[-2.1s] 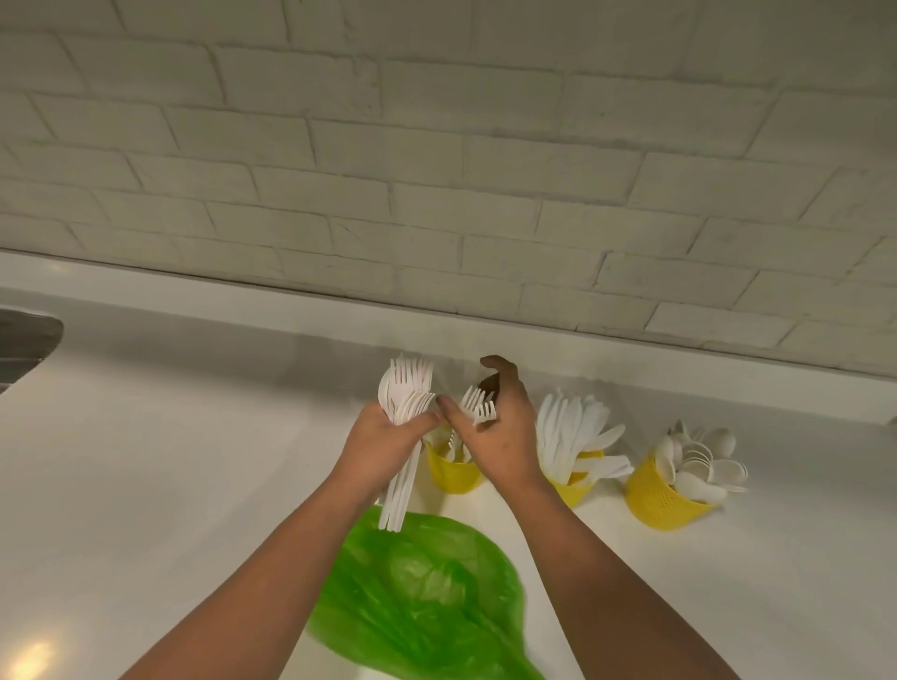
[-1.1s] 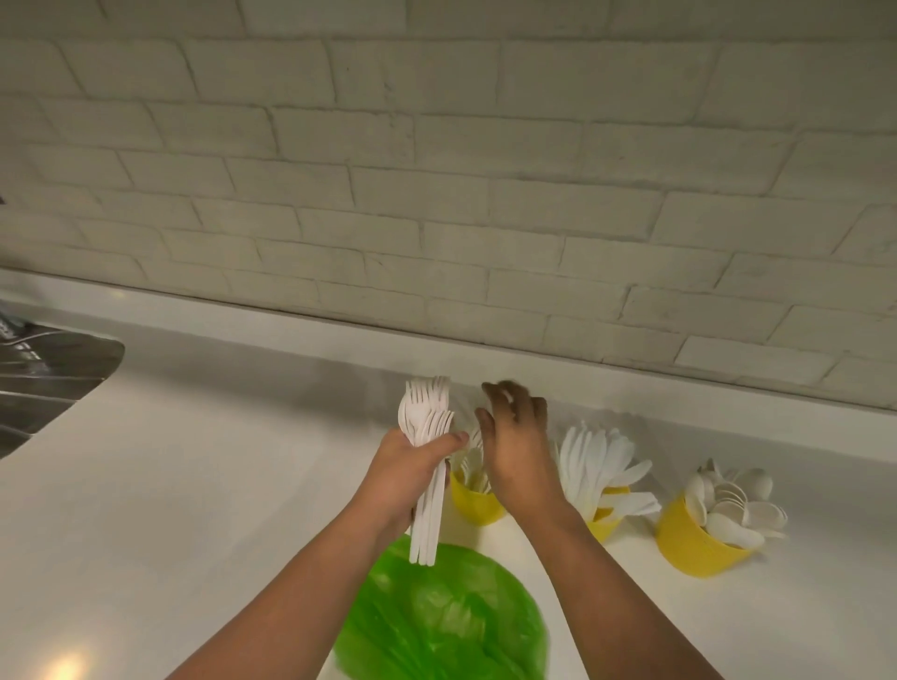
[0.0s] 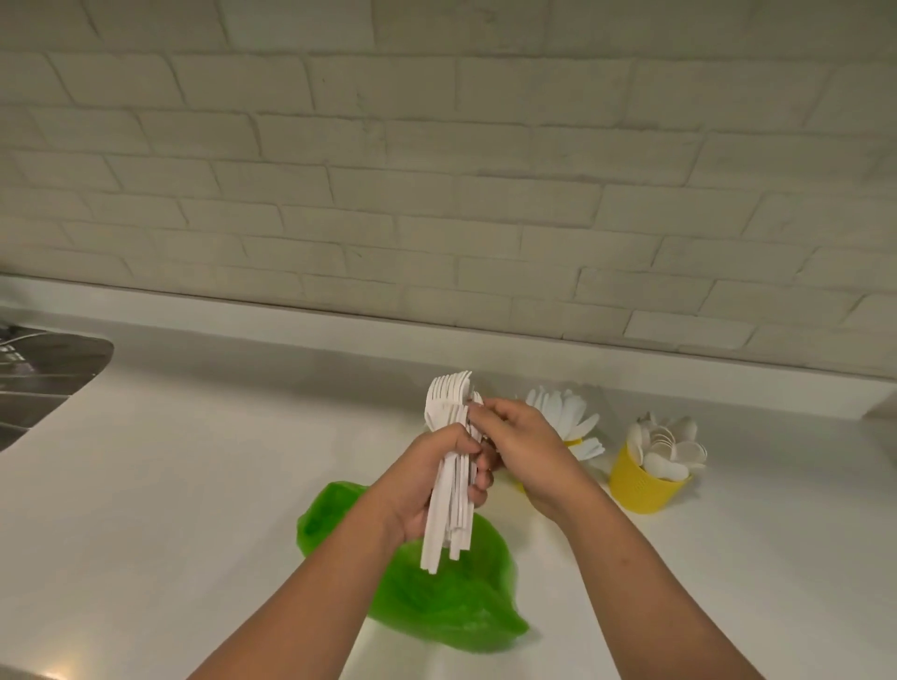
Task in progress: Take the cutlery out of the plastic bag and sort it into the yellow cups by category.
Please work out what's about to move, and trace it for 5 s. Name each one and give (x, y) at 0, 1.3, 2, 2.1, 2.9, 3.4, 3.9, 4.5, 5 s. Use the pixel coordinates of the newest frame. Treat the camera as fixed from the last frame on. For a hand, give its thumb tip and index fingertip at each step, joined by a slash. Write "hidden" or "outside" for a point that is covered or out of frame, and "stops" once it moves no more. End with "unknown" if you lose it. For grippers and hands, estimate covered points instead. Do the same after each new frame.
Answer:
large bunch of white plastic cutlery: (450, 465) (589, 466) (605, 470) (599, 466) (626, 436) (649, 449) (654, 468) (704, 458) (693, 450)
white plastic knife: hidden hidden hidden hidden hidden hidden hidden (683, 433) (655, 426)
left hand: (482, 453)/(488, 457) (623, 434)/(621, 433) (641, 450)/(642, 451) (630, 444)/(639, 445) (680, 436)/(654, 431) (650, 348)/(657, 330) (639, 349)/(653, 346) (651, 390)/(663, 377) (636, 369)/(632, 362)
right hand: (469, 405)/(460, 422) (807, 365)/(796, 348) (690, 433)/(692, 431) (678, 421)/(677, 414) (593, 494)/(597, 485) (608, 480)/(630, 487) (617, 502)/(633, 509) (672, 497)/(649, 493) (659, 458)/(641, 467)

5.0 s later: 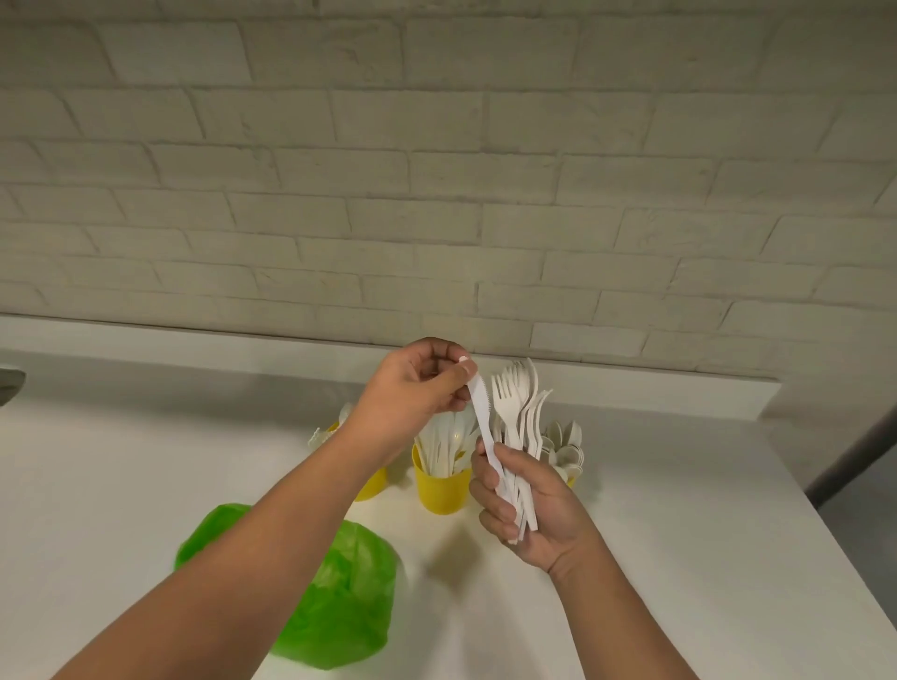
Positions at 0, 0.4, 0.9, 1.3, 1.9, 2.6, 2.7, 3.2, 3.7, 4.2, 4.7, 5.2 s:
large bunch of white plastic cutlery: (517, 444) (536, 424) (524, 414) (467, 412) (442, 410) (431, 417) (426, 415) (426, 409) (397, 391) (400, 390) (321, 360) (339, 386)
white plastic knife: (485, 423) (441, 390) hidden hidden hidden hidden hidden hidden hidden hidden hidden hidden
small bunch of white plastic forks: hidden hidden hidden hidden hidden hidden hidden hidden hidden (444, 374) (405, 424) (399, 430)
left hand: (470, 370)/(467, 364) (434, 353)/(431, 329) (450, 428)/(453, 427) (488, 372)/(463, 333) (454, 363)/(431, 315) (454, 400)/(474, 417) (448, 398)/(471, 413) (437, 411)/(456, 400) (410, 392)/(427, 389) (410, 390)/(415, 386) (367, 344)/(359, 342) (375, 395)/(366, 416)
right hand: (484, 454)/(473, 464) (500, 424)/(498, 426) (485, 413)/(485, 418) (436, 438)/(453, 446) (412, 440)/(422, 444) (435, 417)/(424, 453) (451, 410)/(434, 437) (460, 417)/(452, 417) (423, 403)/(417, 410) (441, 391)/(433, 406) (396, 440)/(389, 430) (390, 447)/(368, 442)

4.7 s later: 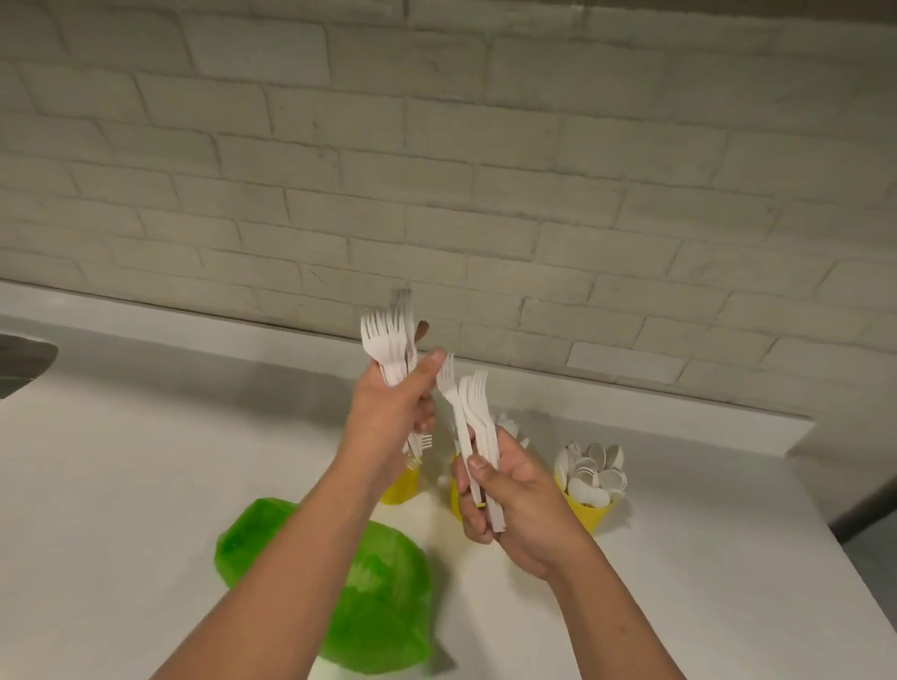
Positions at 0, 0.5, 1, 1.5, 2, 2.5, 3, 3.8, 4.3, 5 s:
large bunch of white plastic cutlery: (398, 370) (418, 399) (420, 388) (339, 347) (345, 415) (347, 412) (341, 414) (316, 424) (351, 428) (335, 427)
small bunch of white plastic forks: (476, 442) (475, 448) (450, 465) (402, 391) (404, 407) (393, 428) hidden hidden hidden hidden
stack of white plastic forks: hidden hidden hidden hidden hidden hidden hidden hidden (385, 407) (454, 415)
left hand: (444, 358)/(436, 355) (452, 411)/(444, 431) (459, 409)/(446, 412) (375, 350)/(370, 348) (377, 443)/(361, 425) (366, 429)/(361, 419) (360, 430)/(356, 427) (325, 429)/(330, 457) (362, 420)/(384, 429) (346, 407)/(362, 412)
right hand: (466, 457)/(460, 446) (464, 464)/(445, 458) (443, 457)/(420, 454) (389, 380)/(399, 395) (398, 397)/(403, 406) (371, 430)/(385, 424) (362, 430)/(385, 400) (325, 400)/(318, 398) (366, 391)/(372, 408) (449, 396)/(440, 391)

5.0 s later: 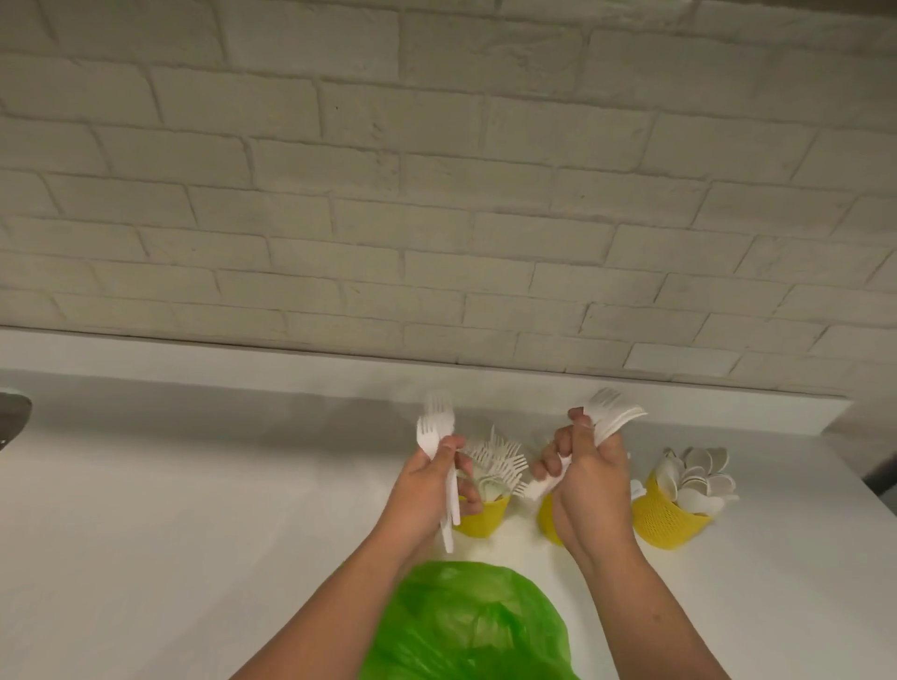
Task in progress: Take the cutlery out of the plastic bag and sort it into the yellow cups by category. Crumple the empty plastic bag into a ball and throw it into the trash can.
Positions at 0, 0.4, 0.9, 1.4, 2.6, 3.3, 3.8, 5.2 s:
large bunch of white plastic cutlery: (442, 467) (423, 426) (416, 416) (457, 436) (469, 428) (484, 438) (471, 457) hidden
stack of white plastic forks: (583, 442) (537, 427) (505, 447) (507, 465) (501, 465) hidden hidden hidden
left hand: (453, 444)/(467, 447) (448, 388)/(438, 426) (439, 386)/(444, 427) (483, 417)/(471, 428) (490, 423)/(472, 415) (493, 466)/(481, 430) (504, 508)/(487, 457) (501, 516)/(447, 427)
right hand: (577, 422)/(567, 417) (527, 377)/(520, 425) (481, 422)/(489, 442) (487, 446)/(498, 431) (512, 427)/(503, 417) (478, 420)/(477, 413) (477, 452)/(469, 424) (512, 470)/(511, 439)

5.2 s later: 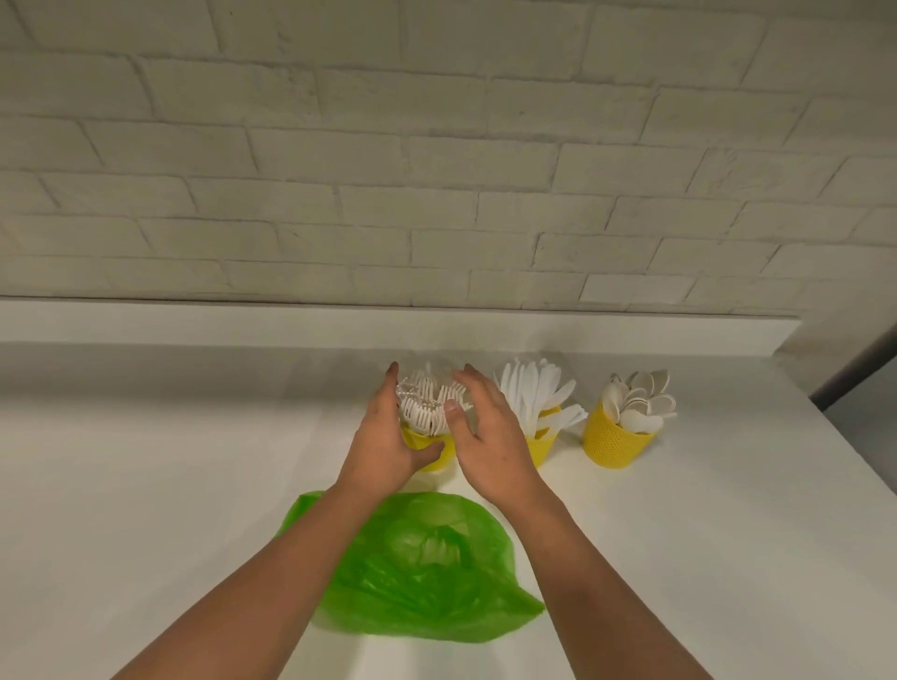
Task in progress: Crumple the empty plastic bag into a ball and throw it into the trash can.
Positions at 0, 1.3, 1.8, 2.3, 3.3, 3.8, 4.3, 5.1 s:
green plastic bag: (413, 565) (411, 589) (602, 623) outside (754, 650) (729, 666) outside outside
left hand: (447, 447)/(392, 366) (274, 575)/(263, 587) (594, 648)/(586, 543) outside/(742, 593) outside/(753, 670) outside/(758, 655) outside outside
right hand: (450, 401)/(451, 373) (532, 530)/(545, 534) (688, 571)/(664, 562) outside/(735, 648) (838, 660)/(767, 641) outside/(751, 662) outside outside

